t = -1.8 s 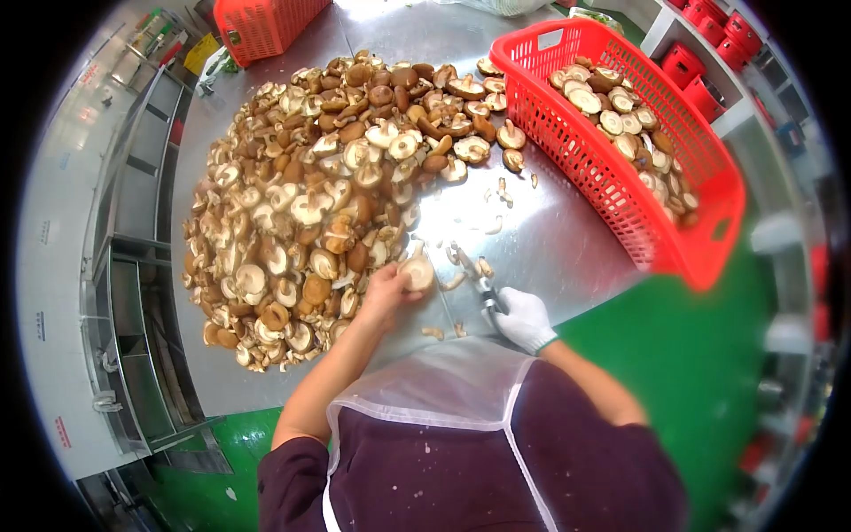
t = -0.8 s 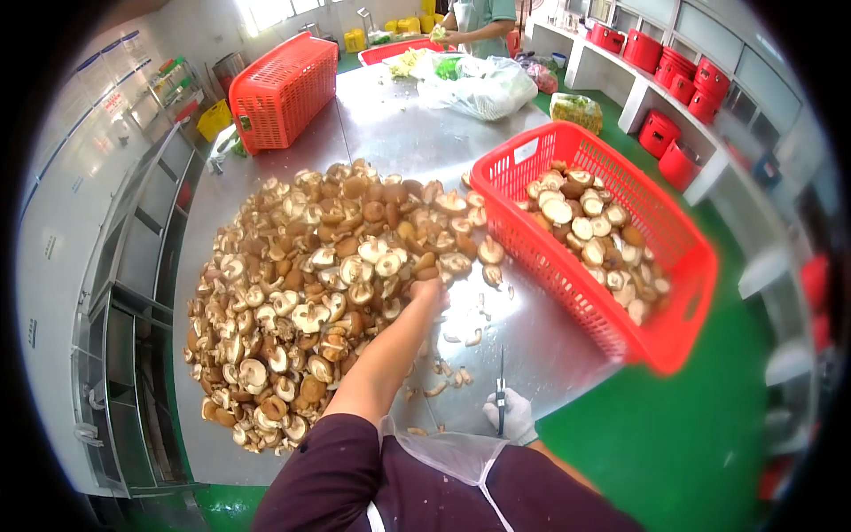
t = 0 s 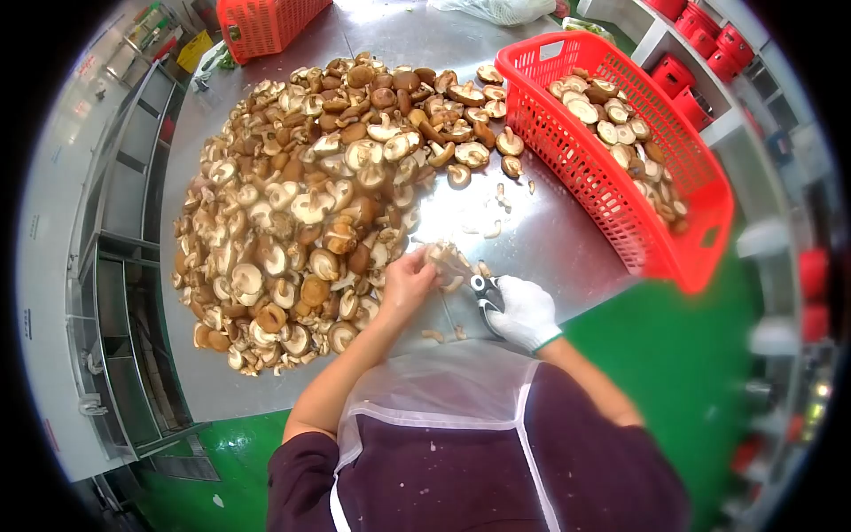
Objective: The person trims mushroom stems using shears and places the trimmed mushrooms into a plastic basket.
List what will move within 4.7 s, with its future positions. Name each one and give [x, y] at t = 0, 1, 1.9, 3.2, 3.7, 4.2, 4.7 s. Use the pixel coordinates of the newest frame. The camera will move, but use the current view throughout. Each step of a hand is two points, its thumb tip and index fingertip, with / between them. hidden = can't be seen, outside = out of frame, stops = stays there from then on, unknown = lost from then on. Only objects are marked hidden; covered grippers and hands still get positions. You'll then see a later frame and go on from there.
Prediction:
black and white shears: [479, 285] [526, 288] [510, 281] [525, 287] [523, 288] [513, 286] [483, 282]
shiitake mushroom: hidden [477, 153] [442, 227] hidden hidden hidden hidden
shiitake mushroom: hidden hidden hidden hidden hidden [441, 229] [445, 255]
left hand: [432, 262]/[435, 245] [481, 159]/[476, 160] [449, 229]/[448, 223] [554, 102]/[540, 96] [492, 161]/[492, 148] [442, 230]/[442, 220] [433, 262]/[443, 252]
right hand: [489, 303]/[500, 292] [511, 301]/[518, 299] [504, 296]/[513, 288] [512, 298]/[528, 300] [516, 300]/[525, 293] [507, 302]/[514, 294] [490, 301]/[502, 293]

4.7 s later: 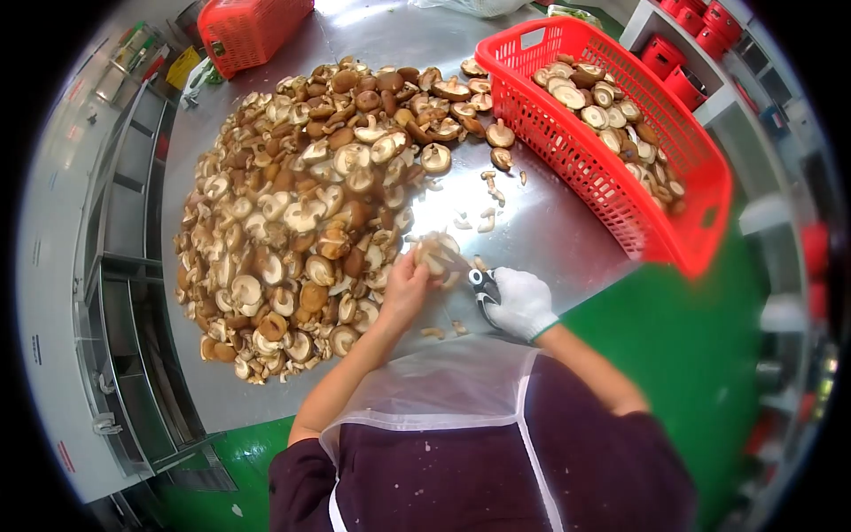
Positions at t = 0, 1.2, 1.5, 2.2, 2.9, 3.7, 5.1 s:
black and white shears: [477, 278] [539, 281] [523, 283] [536, 277] [530, 265] [531, 265] [548, 254]
shiitake mushroom: hidden hidden hidden hidden hidden [465, 219] [488, 251]
left hand: [426, 261]/[436, 250] [496, 150]/[496, 138] [467, 186]/[470, 170] [488, 178]/[488, 166] [492, 209]/[480, 207] [475, 220]/[455, 217] [485, 238]/[487, 234]
right hand: [485, 296]/[498, 287] [530, 288]/[538, 284] [519, 295]/[526, 283] [540, 289]/[542, 286] [520, 277]/[528, 270] [527, 276]/[529, 265] [552, 266]/[547, 256]

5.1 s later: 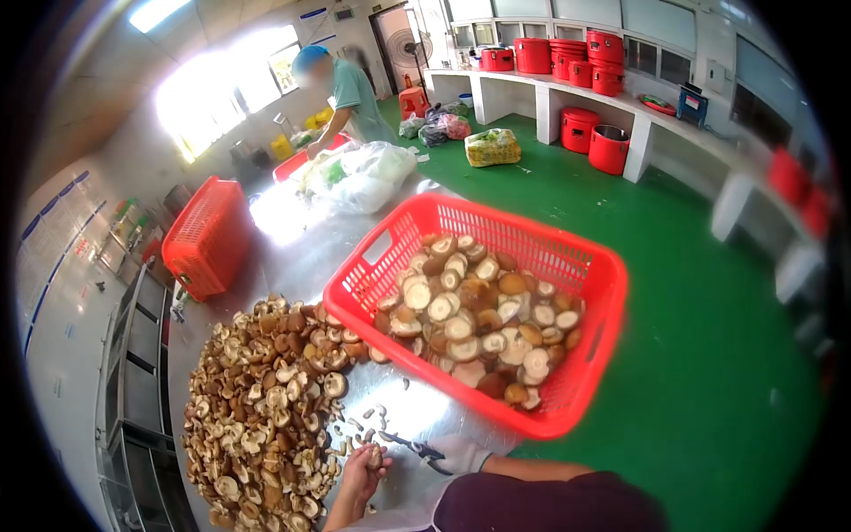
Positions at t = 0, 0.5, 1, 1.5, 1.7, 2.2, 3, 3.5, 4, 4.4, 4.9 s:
black and white shears: [423, 451] [405, 462] [399, 477] [393, 476] [391, 475] [376, 470] [374, 477] [388, 468] [402, 459] [410, 461] [412, 454]
shiitake mushroom: [374, 458] [345, 475] [354, 461] [345, 465] [346, 465] [323, 461] [329, 461] [338, 470] [347, 479] hidden hidden
left hand: [367, 450]/[372, 444] [339, 469]/[344, 462] [353, 462]/[353, 450] [345, 466]/[342, 454] [349, 472]/[341, 457] [324, 467]/[317, 448] [336, 466]/[328, 453] [338, 474]/[333, 465] [340, 468]/[344, 464] [344, 398]/[323, 358] [288, 444]/[285, 437]
right hand: [426, 460]/[425, 451] [405, 474]/[414, 469] [406, 490]/[415, 481] [405, 484]/[414, 476] [403, 483]/[413, 474] [380, 476]/[393, 467] [381, 482]/[386, 469] [360, 485]/[366, 477] [401, 474]/[409, 466] [403, 469]/[409, 466] [408, 464]/[409, 459]

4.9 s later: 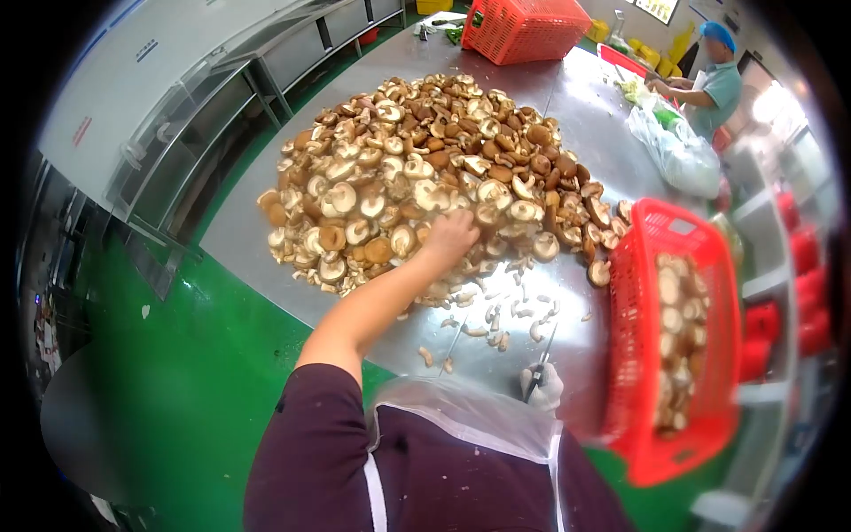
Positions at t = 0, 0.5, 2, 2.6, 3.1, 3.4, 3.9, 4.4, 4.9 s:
black and white shears: [539, 371] [524, 365] [513, 348] [513, 348] [538, 373] [541, 386] stops
shiitake mushroom: hidden [493, 261] [497, 306] [496, 310] [682, 268] hidden hidden hidden hidden
shiitake mushroom: [545, 246] [545, 246] [545, 246] [545, 246] [547, 247] [549, 248] [547, 256] [544, 264] [541, 274]
left hand: [462, 240]/[469, 232] [476, 242]/[497, 251] [487, 283]/[505, 291] [485, 286]/[506, 296] [615, 233]/[621, 237] [553, 238]/[556, 234] [552, 249]/[559, 240] [545, 304]/[567, 288] [553, 263]/[557, 261]
right hand: [526, 372]/[531, 370] [513, 372]/[528, 374] [512, 362]/[524, 371] [511, 365]/[522, 373] [526, 382]/[533, 390] [530, 386]/[533, 388] stops

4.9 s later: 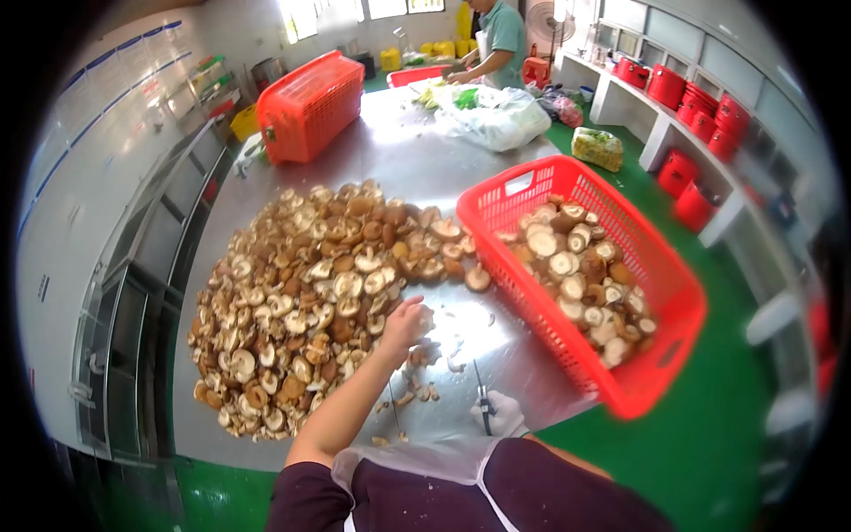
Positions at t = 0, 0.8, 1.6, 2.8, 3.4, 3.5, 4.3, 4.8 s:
black and white shears: [483, 398] [432, 395] [428, 399] [481, 400] [439, 393] [442, 394] [471, 397] [481, 399]
shiitake mushroom: [422, 319] [383, 374] [398, 382] hidden hidden hidden hidden hidden
shiitake mushroom: hidden hidden hidden [368, 308] [400, 371] [402, 372] [460, 273] hidden
left hand: [417, 308]/[424, 302] [358, 366]/[374, 355] [377, 376]/[387, 367] [363, 302]/[366, 301] [398, 375]/[388, 359] [402, 378]/[392, 361] [411, 273]/[422, 261] [398, 338]/[397, 333]
right hand: [475, 407]/[484, 407] [438, 407]/[454, 400] [435, 410]/[451, 408] [470, 411]/[483, 408] [450, 404]/[463, 401] [452, 406]/[466, 402] [468, 412]/[480, 408] [473, 411]/[480, 404]

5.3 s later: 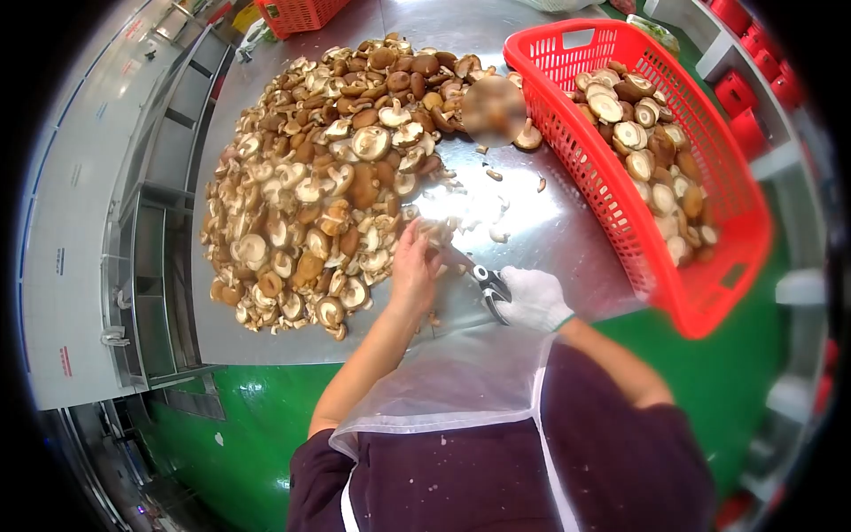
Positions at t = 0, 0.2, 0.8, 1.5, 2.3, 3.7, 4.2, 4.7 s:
black and white shears: [483, 275] [483, 274] [484, 273] [509, 280] [548, 279] [491, 266] [527, 267] [537, 273]
shiitake mushroom: [528, 136] [528, 136] [528, 136] [528, 136] [528, 136] [451, 236] [422, 211] hidden
left hand: [420, 237]/[423, 221] [429, 249]/[425, 231] [447, 252]/[436, 226] [429, 244]/[434, 228] [507, 97]/[509, 95] [446, 253]/[452, 230] [425, 210]/[422, 196] [483, 51]/[485, 50]
right hand: [490, 293]/[508, 290] [490, 292]/[508, 293] [495, 289]/[514, 287] [505, 293]/[518, 291] [533, 283]/[541, 279] [499, 287]/[515, 279] [514, 285]/[531, 286] [527, 281]/[535, 278]

